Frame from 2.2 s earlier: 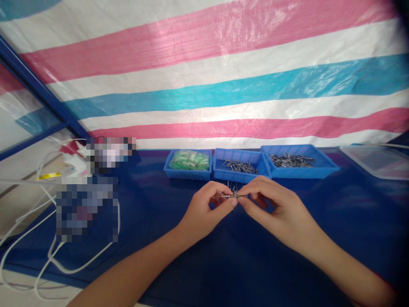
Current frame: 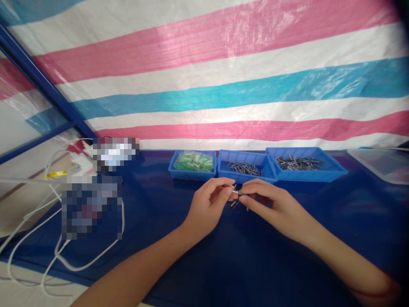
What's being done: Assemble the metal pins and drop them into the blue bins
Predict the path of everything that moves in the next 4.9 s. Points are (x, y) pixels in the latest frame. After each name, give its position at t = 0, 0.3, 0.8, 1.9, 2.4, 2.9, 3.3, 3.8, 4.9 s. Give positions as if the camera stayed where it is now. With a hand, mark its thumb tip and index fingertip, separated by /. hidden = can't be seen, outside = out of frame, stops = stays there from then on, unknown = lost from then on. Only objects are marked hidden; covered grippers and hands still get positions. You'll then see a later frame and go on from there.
thin metal pin: (235, 193) (241, 193) (243, 195) (267, 163) hidden hidden hidden hidden hidden
thin metal pin: hidden hidden hidden hidden hidden hidden (234, 194) (239, 194) (257, 175)
left hand: (231, 189)/(234, 184) (236, 196)/(238, 187) (245, 204)/(246, 202) (236, 205)/(239, 199) (245, 217)/(245, 210) (234, 205)/(239, 202) (235, 199)/(239, 193) (242, 202)/(242, 200) (241, 210)/(240, 196)
right hand: (242, 198)/(236, 198) (247, 193)/(243, 194) (246, 197)/(244, 197) (278, 170)/(275, 171) (320, 154)/(325, 151) (269, 178)/(269, 178) (242, 193)/(239, 196) (243, 196)/(241, 199) (264, 180)/(261, 181)

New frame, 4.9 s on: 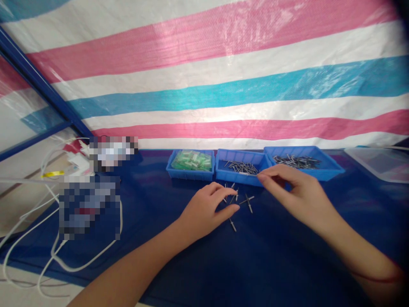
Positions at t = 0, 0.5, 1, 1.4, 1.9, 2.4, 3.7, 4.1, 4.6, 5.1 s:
thin metal pin: (232, 224) (232, 224) (233, 210) (234, 200) (232, 199) (233, 198) hidden hidden hidden hidden
left hand: (238, 209)/(238, 195) (240, 221)/(236, 213) (238, 234)/(229, 223) (235, 202)/(228, 202) (235, 198)/(226, 194) (235, 196)/(229, 197) (233, 204)/(232, 198) (225, 206)/(225, 200) (231, 205)/(234, 205) (233, 196)/(230, 191)
right hand: (261, 179)/(258, 180) (337, 152)/(340, 151) (305, 157)/(305, 156) (235, 203)/(233, 214) (231, 207)/(227, 212) (232, 205)/(231, 208) (317, 156)/(303, 153) (259, 196)/(269, 206) (233, 207)/(233, 215) (236, 201)/(237, 216)

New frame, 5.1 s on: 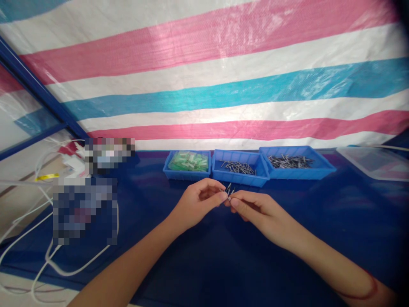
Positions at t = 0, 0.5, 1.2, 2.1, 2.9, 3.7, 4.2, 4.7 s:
left hand: (228, 196)/(226, 191) (228, 195)/(227, 194) (231, 199)/(230, 201) (230, 205)/(224, 200) (222, 199)/(218, 200) (220, 205)/(218, 201) (226, 193)/(224, 192) (226, 193)/(226, 193)
right hand: (231, 201)/(232, 215) (230, 200)/(227, 204) (240, 192)/(244, 204) (295, 161)/(286, 162) (238, 203)/(241, 206) (232, 205)/(227, 206) (231, 198)/(228, 197) (227, 201)/(223, 202)

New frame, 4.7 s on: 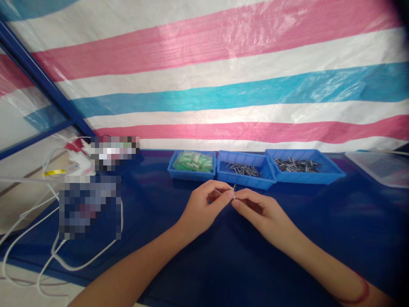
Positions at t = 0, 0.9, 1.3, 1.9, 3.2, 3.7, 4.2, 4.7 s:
thin metal pin: (233, 198) (313, 154) hidden hidden hidden hidden hidden hidden
left hand: (232, 194)/(233, 194) (229, 205)/(233, 199) (227, 204)/(228, 205) (224, 199)/(224, 199) (237, 202)/(234, 199) (238, 199)/(234, 193) (235, 196)/(231, 197) (234, 196)/(234, 196)
right hand: (233, 202)/(229, 204) (313, 158)/(311, 155) (304, 161)/(305, 157) (248, 197)/(244, 192) (240, 200)/(235, 198) (235, 202)/(228, 203) (235, 201)/(228, 202) (237, 200)/(233, 201)

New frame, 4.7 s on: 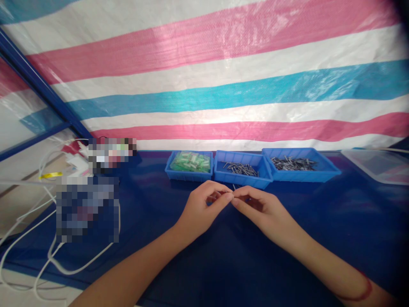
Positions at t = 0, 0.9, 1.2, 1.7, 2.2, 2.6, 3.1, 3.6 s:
left hand: (231, 196)/(231, 196) (232, 206)/(237, 199) (224, 200)/(224, 196) (219, 198)/(227, 192) (213, 198)/(213, 200) (232, 200)/(227, 202) (234, 199)/(233, 201) (232, 197)/(232, 198)
right hand: (233, 200)/(230, 201) (301, 156)/(288, 153) (268, 176)/(263, 166) (238, 205)/(233, 203) (235, 207)/(233, 209) (233, 207)/(228, 206) (238, 199)/(235, 198) (234, 204)/(227, 208)

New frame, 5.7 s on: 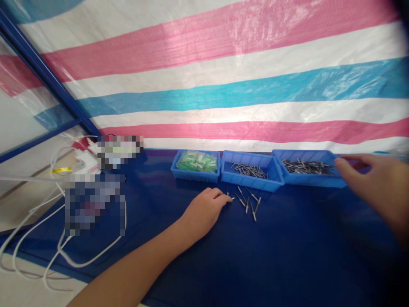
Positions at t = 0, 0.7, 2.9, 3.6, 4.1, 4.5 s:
left hand: (226, 203)/(232, 202) (238, 199)/(246, 194) (238, 209)/(242, 204) (237, 200)/(238, 199) (240, 202)/(243, 203) (240, 204)/(240, 193)

